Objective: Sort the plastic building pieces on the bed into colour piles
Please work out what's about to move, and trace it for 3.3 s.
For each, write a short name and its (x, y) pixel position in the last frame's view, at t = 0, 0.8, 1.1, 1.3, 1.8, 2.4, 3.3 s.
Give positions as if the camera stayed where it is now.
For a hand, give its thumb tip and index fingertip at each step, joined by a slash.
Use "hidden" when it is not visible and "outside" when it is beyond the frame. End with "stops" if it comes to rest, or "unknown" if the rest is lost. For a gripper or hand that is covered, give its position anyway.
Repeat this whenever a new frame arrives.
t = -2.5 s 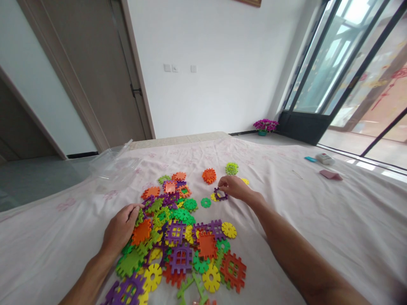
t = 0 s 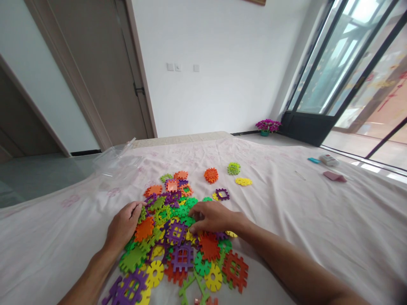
dark purple square lattice piece: hidden (208, 201) (222, 192) (219, 192) (233, 192) stops
yellow snowflake disc: (216, 197) (216, 197) (216, 197) (216, 197) (220, 194) (223, 191) (238, 180)
heap of mixed plastic building pieces: (173, 237) (173, 237) (170, 234) (169, 235) (164, 229) stops
left hand: (141, 205)/(145, 204) (140, 206)/(144, 202) (182, 241)/(189, 232) (215, 287)/(229, 282) (194, 242)/(202, 231) (119, 202)/(123, 201) (128, 205)/(132, 204)
right hand: (192, 233)/(192, 220) (207, 194)/(204, 192) (220, 185)/(219, 183) (216, 201)/(213, 191) (221, 197)/(219, 192) (222, 195)/(222, 191) (237, 182)/(235, 178)

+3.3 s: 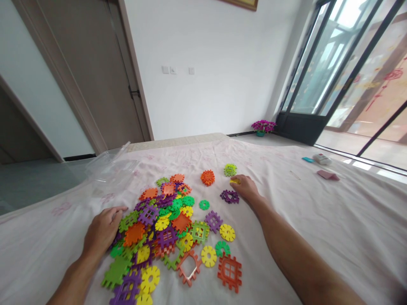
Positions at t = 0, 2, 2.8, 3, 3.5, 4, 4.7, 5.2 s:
green snowflake disc: (204, 204) (253, 175) stops
yellow snowflake disc: (227, 232) (227, 232) (227, 233) (227, 234) (221, 220) (237, 178) (240, 179) (240, 181)
right hand: (234, 184)/(232, 180) (244, 173)/(243, 170) (228, 236)/(226, 223) (227, 245)/(222, 226) (222, 221)/(220, 216) (238, 175)/(238, 177) (246, 175)/(245, 174) (215, 194)/(213, 190)

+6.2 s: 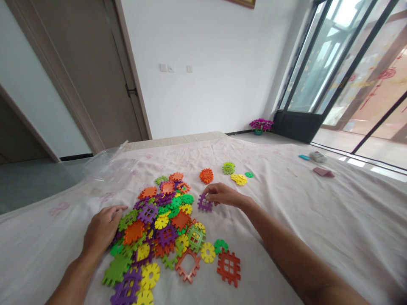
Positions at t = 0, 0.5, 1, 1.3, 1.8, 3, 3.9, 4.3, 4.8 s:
purple square window piece: (205, 202) (209, 211) (210, 213) (210, 213) (210, 213) (208, 212) (206, 208) (215, 184) (218, 181)
right hand: (207, 199)/(203, 199) (211, 204)/(208, 207) (212, 206)/(210, 209) (211, 206)/(210, 209) (210, 206)/(210, 208) (209, 205)/(209, 207) (208, 200)/(207, 203) (218, 180)/(216, 182) (222, 177)/(220, 178)

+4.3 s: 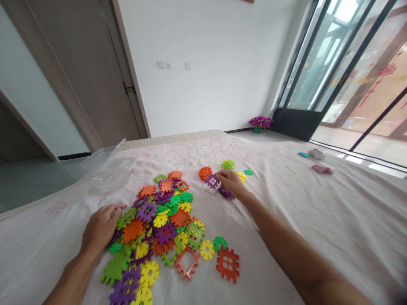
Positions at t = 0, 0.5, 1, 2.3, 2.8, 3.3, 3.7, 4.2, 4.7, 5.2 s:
purple square window piece: (214, 182) (217, 179) (218, 179) (216, 185) (218, 181) (225, 175) (227, 185) (229, 191) stops
right hand: (217, 178)/(216, 180) (221, 175)/(219, 176) (223, 175)/(221, 177) (221, 179)/(218, 180) (223, 176)/(219, 176) (230, 170)/(227, 170) (230, 178)/(227, 178) (201, 197)/(194, 193) (188, 217)/(174, 212) (186, 215)/(180, 214)

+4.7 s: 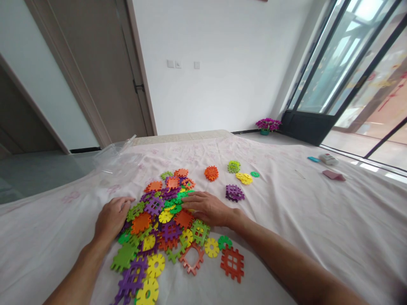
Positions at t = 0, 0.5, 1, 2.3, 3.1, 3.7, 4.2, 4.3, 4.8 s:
orange solid square piece: (184, 219) (185, 211) (213, 179) (210, 174) stops
green snowflake disc: (192, 195) (192, 195) (192, 195) (250, 169) (255, 171) stops
right hand: (195, 215)/(181, 208) (193, 212)/(187, 211) (209, 182)/(207, 178) (254, 170)/(253, 166) (234, 176)/(233, 173) (209, 204)/(207, 201) (208, 234)/(196, 221) (206, 231)/(196, 221) (208, 230)/(200, 219)

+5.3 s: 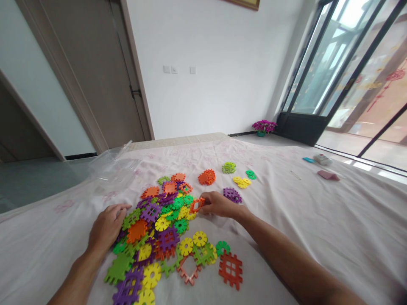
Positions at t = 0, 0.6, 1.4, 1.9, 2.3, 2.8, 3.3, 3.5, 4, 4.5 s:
orange open square frame piece: (197, 205) (217, 174) stops
yellow snowflake disc: (200, 239) (200, 239) (199, 239) (203, 198) (232, 178) stops
right hand: (202, 212)/(203, 208) (221, 182)/(220, 179) (205, 241)/(195, 228) (206, 200)/(204, 200) (231, 178)/(228, 175) (203, 202)/(198, 199) (199, 210)/(194, 206) (198, 212)/(192, 205) (197, 211)/(196, 212) (198, 210)/(197, 213)

